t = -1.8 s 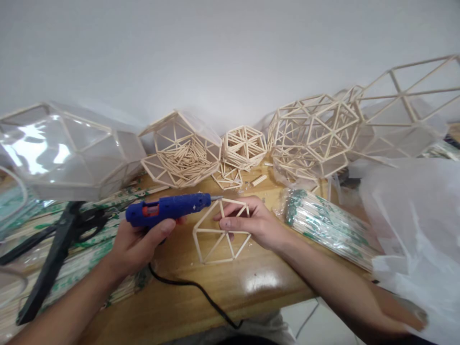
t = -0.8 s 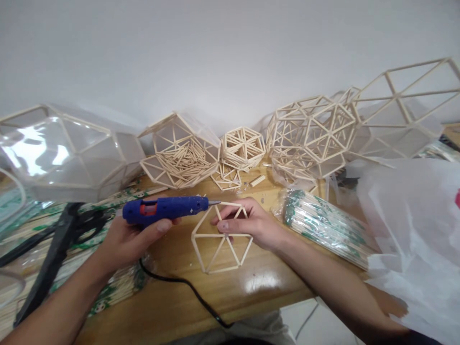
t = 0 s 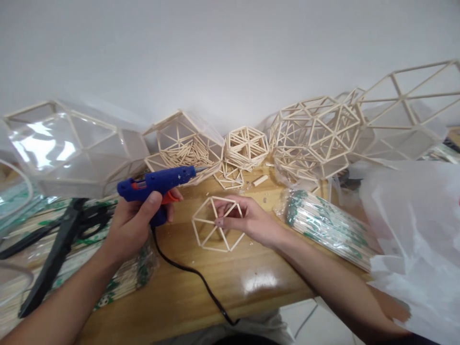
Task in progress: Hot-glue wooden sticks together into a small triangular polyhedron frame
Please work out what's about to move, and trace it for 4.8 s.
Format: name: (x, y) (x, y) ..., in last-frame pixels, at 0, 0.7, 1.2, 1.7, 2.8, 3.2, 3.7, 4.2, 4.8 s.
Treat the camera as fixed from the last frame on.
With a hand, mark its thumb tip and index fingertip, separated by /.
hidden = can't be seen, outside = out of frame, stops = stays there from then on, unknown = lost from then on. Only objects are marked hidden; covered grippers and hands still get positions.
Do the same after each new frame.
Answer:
blue hot glue gun: (157, 185) (157, 188) (165, 194) hidden (184, 212) (184, 211) (186, 215) stops
hexagonal wooden stick frame: (217, 224) (218, 224) (218, 225) (223, 203) (226, 203) stops
left hand: (162, 192)/(176, 194) (164, 191)/(174, 200) (171, 200)/(179, 206) unknown
right hand: (212, 229)/(213, 211) (215, 211)/(228, 196) (216, 210)/(227, 193) (231, 190)/(235, 185) (231, 191)/(237, 189) stops

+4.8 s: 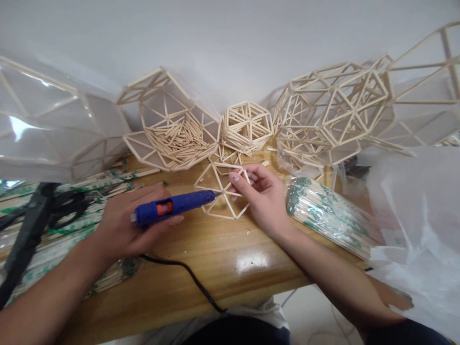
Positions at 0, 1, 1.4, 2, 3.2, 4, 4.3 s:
left hand: (175, 211)/(165, 218) (175, 213)/(164, 219) (177, 210)/(165, 218) (179, 216)/(175, 211) (171, 217)/(173, 210) stops

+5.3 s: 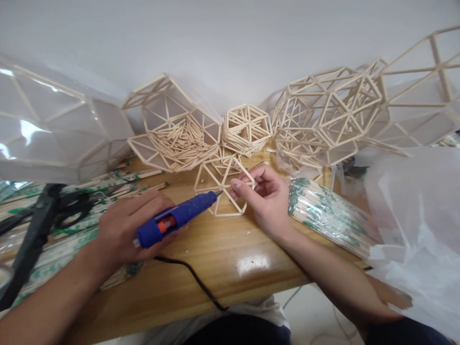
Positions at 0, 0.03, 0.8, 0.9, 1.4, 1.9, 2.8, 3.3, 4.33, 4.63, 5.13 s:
blue hot glue gun: (178, 216) (178, 216) (175, 217) (177, 217) (179, 216) (176, 214) (173, 210) (181, 215) (160, 189) (166, 189) (167, 186)

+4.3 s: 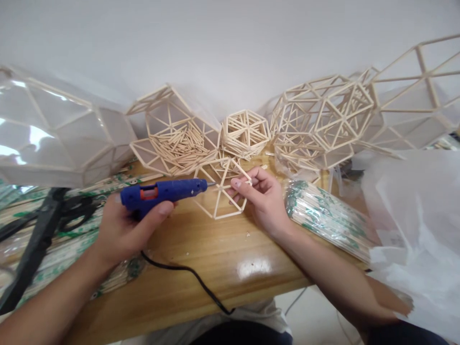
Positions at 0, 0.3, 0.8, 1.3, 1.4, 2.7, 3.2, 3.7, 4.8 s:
blue hot glue gun: (162, 193) (168, 193) (169, 190) (170, 189) (170, 189) (170, 190) (171, 191) (167, 189) (131, 176)
hexagonal wooden stick frame: (221, 187) (221, 191) (221, 192) (220, 192) (220, 192) (221, 191) (222, 191) (222, 190) (208, 202)
left hand: (170, 203)/(167, 212) (170, 198)/(173, 215) (171, 194)/(174, 211) (173, 194)/(173, 213) (174, 193)/(174, 213) (174, 194)/(174, 214) (175, 195)/(174, 216) (173, 193)/(171, 213) (169, 183)/(162, 189)
right hand: (231, 181)/(242, 185) (230, 183)/(240, 184) (229, 186)/(239, 185) (227, 187)/(239, 186) (227, 187)/(239, 186) (228, 184)/(238, 184) (230, 181)/(238, 183) (231, 180)/(238, 181) (218, 196)/(227, 194)

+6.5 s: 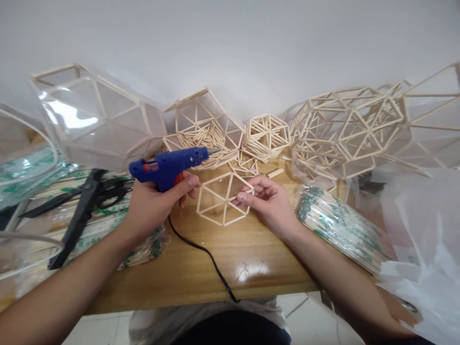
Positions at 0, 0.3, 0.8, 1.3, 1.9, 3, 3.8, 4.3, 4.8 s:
blue hot glue gun: (167, 168) (171, 167) (164, 170) (166, 172) (162, 173) (164, 170) (177, 176) (179, 174) (171, 174)
hexagonal wooden stick frame: (226, 199) (223, 200) (223, 196) (224, 195) (221, 192) (225, 182) (229, 193) (232, 193) (225, 209)
left hand: (199, 177)/(192, 184) (201, 178)/(191, 186) (200, 183)/(191, 188) (200, 184)/(191, 187) (198, 182)/(188, 186) (199, 179)/(187, 182) (206, 189)/(196, 187) (209, 191)/(198, 185) (206, 198)/(201, 190)
right hand: (236, 196)/(245, 194) (236, 217)/(231, 221) (244, 194)/(255, 176) (251, 196)/(241, 190) (248, 186)/(245, 193) (249, 180)/(248, 183) (248, 184)/(247, 176) (252, 181)/(247, 175) (239, 183)/(226, 193)

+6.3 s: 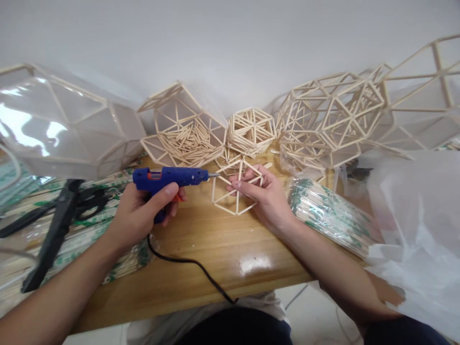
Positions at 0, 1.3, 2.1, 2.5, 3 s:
hexagonal wooden stick frame: (238, 188) (237, 188) (236, 189) (235, 190) (221, 208)
left hand: (180, 185)/(182, 199) (181, 184)/(181, 198) (180, 183)/(179, 198) (177, 180)/(177, 192) (197, 200)/(184, 195)
right hand: (232, 184)/(246, 179) (231, 182)/(241, 176) (230, 183)/(240, 177) (229, 185)/(239, 176) (212, 212)/(221, 188)

